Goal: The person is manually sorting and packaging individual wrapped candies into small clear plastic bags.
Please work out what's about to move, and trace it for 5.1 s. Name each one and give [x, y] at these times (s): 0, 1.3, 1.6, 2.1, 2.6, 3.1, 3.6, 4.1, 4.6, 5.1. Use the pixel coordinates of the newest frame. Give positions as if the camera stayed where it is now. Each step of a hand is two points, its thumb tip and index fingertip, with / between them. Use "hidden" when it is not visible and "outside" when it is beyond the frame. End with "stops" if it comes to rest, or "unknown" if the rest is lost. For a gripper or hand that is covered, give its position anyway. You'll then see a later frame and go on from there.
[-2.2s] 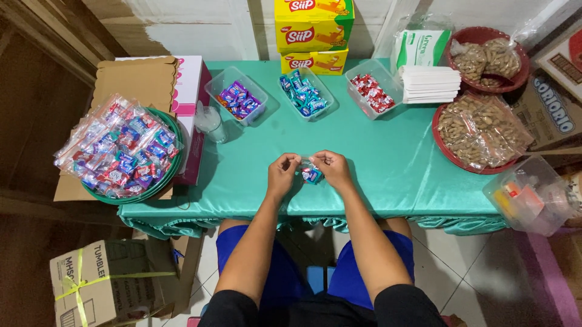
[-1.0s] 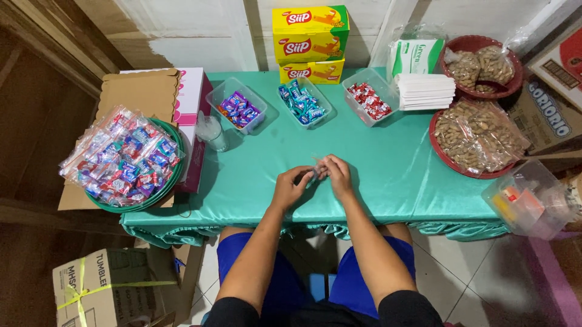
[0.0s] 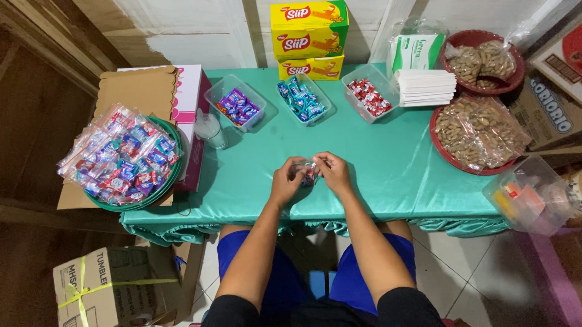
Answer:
small clear bag of mixed candies: [307, 171] [310, 175] [310, 173] [311, 163] [307, 157] [304, 157] [301, 161] [306, 164] stops
left hand: [303, 171]/[306, 159] [302, 165]/[302, 163] [299, 162]/[299, 162] [309, 170]/[297, 153] stops
right hand: [315, 158]/[314, 158] [317, 158]/[316, 160] [321, 157]/[318, 158] [328, 151]/[326, 151] [305, 166]/[310, 163] [309, 164]/[309, 162] [305, 169]/[309, 164] [311, 157]/[309, 166] [310, 161]/[310, 168] [307, 160]/[311, 169]

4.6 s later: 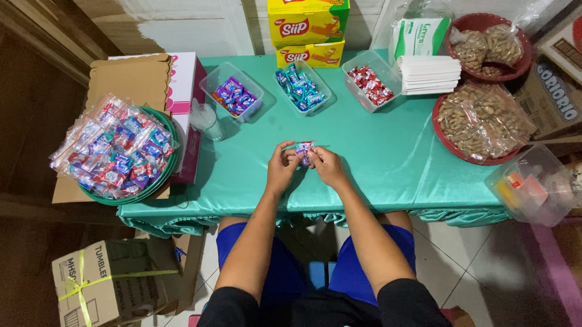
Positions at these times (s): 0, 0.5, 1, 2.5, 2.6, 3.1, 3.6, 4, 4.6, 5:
small clear bag of mixed candies: [305, 153] [306, 153] [306, 154] [122, 132] [125, 132] hidden hidden hidden hidden hidden
left hand: [303, 155]/[294, 143] [304, 156]/[295, 143] [302, 155]/[290, 140] [239, 158]/[237, 152] [241, 155]/[238, 150] [296, 161]/[298, 158] [296, 162]/[297, 161] [294, 155]/[296, 156] [297, 159]/[297, 160] [299, 159]/[299, 162]
right hand: [309, 152]/[308, 159] [305, 152]/[310, 161] [309, 150]/[309, 148] [122, 144]/[114, 118] [125, 142]/[119, 121] [309, 153]/[309, 146] [309, 155]/[314, 159] [383, 138]/[385, 136] [529, 177]/[538, 188] [524, 179]/[531, 190]

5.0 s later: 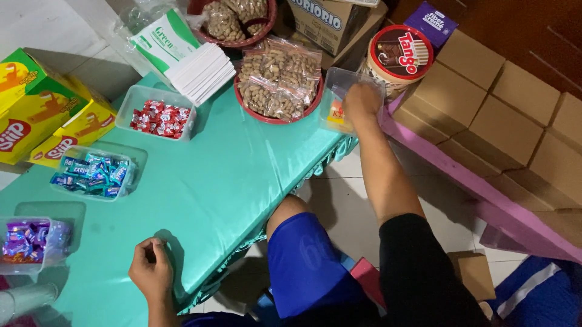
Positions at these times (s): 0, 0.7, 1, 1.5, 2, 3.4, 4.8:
small clear zip bag: hidden [332, 88] [228, 142] [179, 238] [173, 243] [161, 239] [166, 246]
left hand: [155, 241]/[160, 242] [154, 244]/[157, 242] [155, 243]/[157, 241] [155, 242]/[158, 240] [154, 244]/[158, 244] [141, 249]/[153, 235] [154, 245]/[149, 239]
right hand: [347, 98]/[357, 102] [331, 90]/[327, 86] [235, 139]/[226, 130] [176, 225]/[170, 221] [174, 230]/[167, 229] [168, 227]/[167, 219] [166, 238]/[163, 238]

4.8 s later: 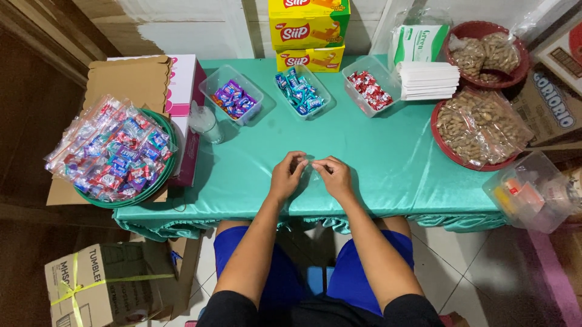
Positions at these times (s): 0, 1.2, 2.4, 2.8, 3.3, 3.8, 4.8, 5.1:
small clear zip bag: [309, 169] [311, 176] [312, 155] [313, 152] [321, 158] [316, 152] [309, 154] [308, 157]
left hand: [306, 162]/[305, 155] [305, 165]/[310, 159] [308, 166]/[312, 161] [306, 167]/[309, 160] [307, 165]/[309, 163] [308, 165]/[308, 165] [308, 169]/[308, 170] [310, 167]/[307, 171]

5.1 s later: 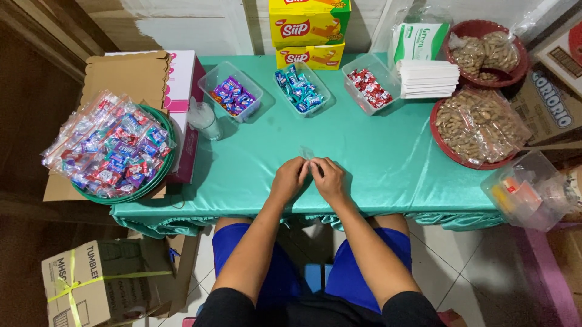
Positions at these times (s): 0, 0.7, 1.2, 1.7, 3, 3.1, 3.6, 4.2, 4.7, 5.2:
small clear zip bag: [307, 154] [304, 159] [312, 155] [307, 160] [308, 162] [312, 163] [312, 166] [302, 158] stops
left hand: [309, 164]/[306, 169] [305, 163]/[304, 169] [293, 155]/[286, 142] [290, 156]/[283, 144] [320, 178]/[302, 143] [320, 181]/[312, 148] [313, 175]/[313, 158] [304, 162]/[298, 148] [306, 161]/[302, 150] [307, 163]/[296, 145]
right hand: [312, 162]/[311, 161] [317, 163]/[315, 164] [312, 164]/[313, 163] [317, 166]/[317, 166] [317, 166]/[319, 156] [313, 167]/[317, 158] [308, 167]/[313, 163] [352, 124]/[357, 125] [367, 78]/[362, 82] [367, 75]/[371, 72]

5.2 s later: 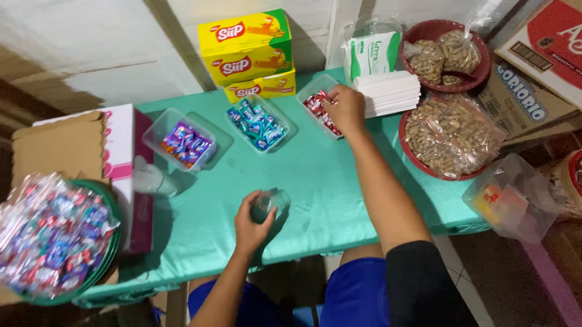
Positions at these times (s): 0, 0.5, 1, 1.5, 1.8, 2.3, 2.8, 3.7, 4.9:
small clear zip bag: [271, 203] [268, 205] [269, 213] [260, 209] [263, 211] [261, 211] [259, 212] [267, 213] [271, 204]
red and white wrapped candy: [329, 102] [281, 193] [269, 213] [260, 215] [263, 213] [260, 215] [258, 217] [265, 217] hidden
purple wrapped candy: hidden hidden hidden hidden hidden hidden [191, 130] [269, 212] [268, 206]
left hand: [275, 210]/[260, 192] [279, 208]/[262, 191] [281, 215]/[268, 197] [272, 208]/[259, 194] [272, 212]/[262, 204] [266, 213]/[260, 220] [269, 214]/[256, 196] [280, 213]/[269, 195] [279, 211]/[266, 194]
right hand: [325, 102]/[328, 98] [284, 191]/[284, 183] [276, 211]/[275, 202] [246, 171]/[245, 165] [198, 140]/[190, 136] [191, 136]/[190, 134] [193, 135]/[189, 130] [270, 206]/[270, 201] [330, 118]/[337, 110]

